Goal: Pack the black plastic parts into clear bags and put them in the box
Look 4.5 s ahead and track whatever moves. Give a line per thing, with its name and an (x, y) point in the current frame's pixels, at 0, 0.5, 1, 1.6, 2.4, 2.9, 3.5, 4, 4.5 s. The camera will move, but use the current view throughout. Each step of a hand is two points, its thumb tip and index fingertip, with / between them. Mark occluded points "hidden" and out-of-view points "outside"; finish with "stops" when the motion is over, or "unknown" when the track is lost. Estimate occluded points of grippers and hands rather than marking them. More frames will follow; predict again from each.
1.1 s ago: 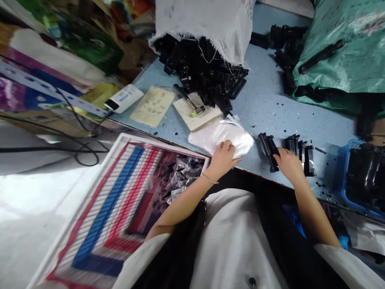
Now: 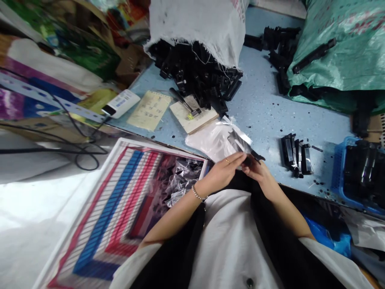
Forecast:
black plastic part pair: (245, 149) (202, 178) hidden hidden hidden hidden hidden hidden hidden
black plastic part pair: (291, 153) (291, 153) (263, 152) (260, 140) (259, 138) (263, 141) (256, 161) (224, 161) hidden
clear plastic bag: (233, 143) (197, 169) hidden hidden hidden hidden hidden hidden hidden
clear plastic bag: hidden hidden (228, 144) (231, 144) (231, 143) (231, 143) (231, 143) (224, 154) hidden
left hand: (232, 165)/(246, 154) (207, 183)/(213, 173) (226, 157)/(223, 155) (232, 150)/(230, 148) (230, 149)/(235, 150) (238, 153)/(247, 147) (233, 155)/(244, 140) (230, 184)/(238, 171) (210, 172)/(211, 174)
right hand: (244, 153)/(242, 159) (269, 151)/(265, 144) (268, 160)/(260, 160) (263, 149)/(260, 149) (256, 148)/(253, 147) (259, 153)/(258, 152) (256, 169)/(248, 170) (252, 169)/(247, 162) (298, 160)/(310, 150)

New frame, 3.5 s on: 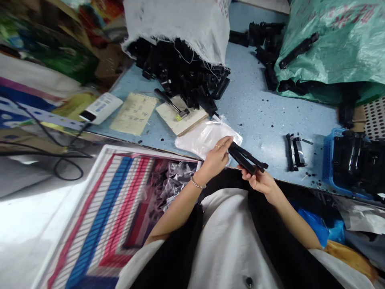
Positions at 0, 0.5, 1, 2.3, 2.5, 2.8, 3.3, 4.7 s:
black plastic part pair: (247, 158) (214, 160) hidden hidden hidden hidden hidden hidden
black plastic part pair: (295, 151) (295, 151) (295, 148) (254, 141) (241, 162) (228, 150) (202, 156) hidden
clear plastic bag: (223, 141) (215, 154) hidden hidden hidden hidden hidden hidden
clear plastic bag: hidden hidden hidden (222, 141) (223, 141) (224, 144) (202, 152) hidden
left hand: (225, 154)/(235, 138) (223, 183)/(230, 170) (204, 173)/(205, 175) (216, 147)/(225, 142) (216, 149)/(224, 137) (227, 169)/(241, 156) (217, 180)/(224, 169) (193, 113)/(193, 108)
right hand: (249, 166)/(241, 168) (245, 166)/(240, 160) (290, 154)/(301, 143) (253, 153)/(250, 154) (248, 171)/(244, 173) (234, 160)/(236, 163) (222, 171)/(220, 170) (222, 119)/(222, 114)

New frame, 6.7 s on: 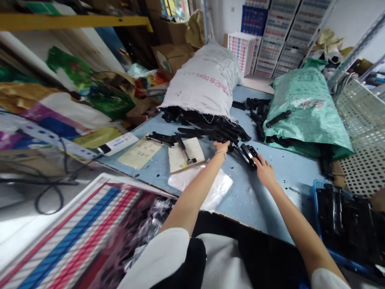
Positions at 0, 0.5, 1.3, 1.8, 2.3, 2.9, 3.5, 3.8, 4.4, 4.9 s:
black plastic part pair: (249, 155) (262, 192) (250, 207) (243, 192) (259, 210) stops
black plastic part pair: hidden (254, 160) (254, 160) (254, 160) (243, 170) (250, 189) (248, 195) stops
black plastic part pair: hidden (272, 161) (272, 161) (272, 161) (272, 161) (272, 161) (269, 159) (259, 167) (247, 184) (239, 188)
right hand: (261, 168)/(254, 159) (269, 173)/(263, 166) (258, 190)/(259, 191) (250, 195)/(250, 202) (253, 171)/(248, 178) (257, 175)/(257, 175) (270, 164)/(271, 158) (263, 169)/(258, 172) (258, 178)/(254, 182) (262, 204)/(265, 206)

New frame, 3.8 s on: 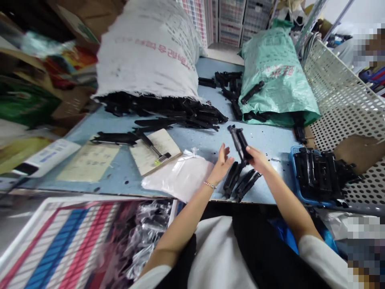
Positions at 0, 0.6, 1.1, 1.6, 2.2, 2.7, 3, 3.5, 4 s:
black plastic part pair: (239, 144) (228, 164) (223, 170) (220, 174) (225, 172) stops
black plastic part pair: hidden hidden hidden hidden hidden hidden (214, 112) (218, 159) (220, 169)
stack of clear plastic bags: (179, 177) (179, 177) (179, 177) (179, 177) (170, 176) (175, 176) stops
small hammer: (153, 148) (153, 148) (153, 148) (145, 142) (148, 145) (151, 147) (149, 145) (152, 147) (152, 147)
left hand: (233, 156)/(230, 147) (229, 150)/(230, 153) (230, 158)/(227, 161) (168, 160)/(171, 147) (142, 167)/(156, 147) (154, 173)/(160, 155) (148, 173)/(156, 155) (224, 153)/(226, 149) (220, 159)/(222, 158)
right hand: (244, 146)/(240, 150) (240, 156)/(238, 160) (248, 179)/(251, 179) (219, 172)/(217, 166) (182, 185)/(176, 169) (184, 146)/(183, 142) (219, 127)/(214, 115) (235, 157)/(234, 148) (222, 187)/(227, 187)

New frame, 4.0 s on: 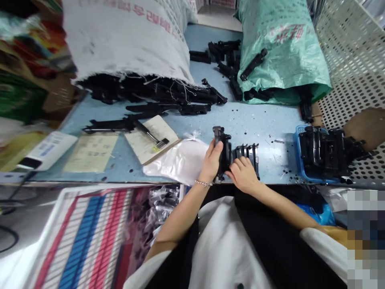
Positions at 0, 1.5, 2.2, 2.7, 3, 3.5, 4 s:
black plastic part pair: hidden (219, 134) (213, 162) (220, 159) (215, 201) (219, 148) (199, 144)
left hand: (221, 142)/(223, 141) (216, 126)/(217, 120) (208, 149)/(216, 150) (217, 146)/(227, 152) (227, 181)/(235, 203) (193, 164)/(194, 167) (178, 166)/(186, 165)
right hand: (225, 170)/(231, 170) (240, 135)/(233, 145) (221, 179)/(222, 180) (256, 158)/(256, 147) (236, 192)/(226, 183) (221, 163)/(219, 160) (202, 154)/(200, 156)

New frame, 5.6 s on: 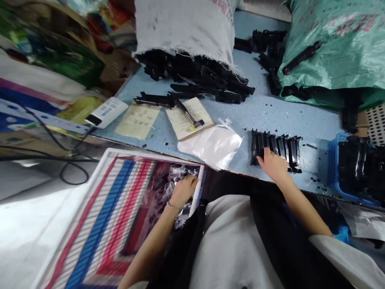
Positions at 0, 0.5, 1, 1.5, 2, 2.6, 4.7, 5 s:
black plastic part pair: (282, 148) (282, 148) (282, 148) (282, 148) (282, 148) (282, 148) (261, 155) (253, 152)
black plastic part pair: (257, 147) (261, 141) (247, 141) (222, 156) (218, 154) hidden hidden hidden
clear plastic bag: hidden (220, 146) (219, 146) (216, 148) (216, 150) (182, 176) hidden hidden
left hand: (204, 174)/(204, 178) (224, 151)/(220, 154) (211, 148)/(219, 148) (217, 169)/(230, 152) (221, 189)/(234, 173) (205, 167)/(205, 169) (209, 173)/(207, 177) (227, 152)/(226, 156)
right hand: (258, 157)/(264, 155) (257, 153)/(254, 154) (246, 155)/(243, 158) (229, 166)/(227, 168) (223, 177)/(220, 170) (272, 157)/(270, 145) (267, 159)/(257, 155) (260, 160)/(260, 153)

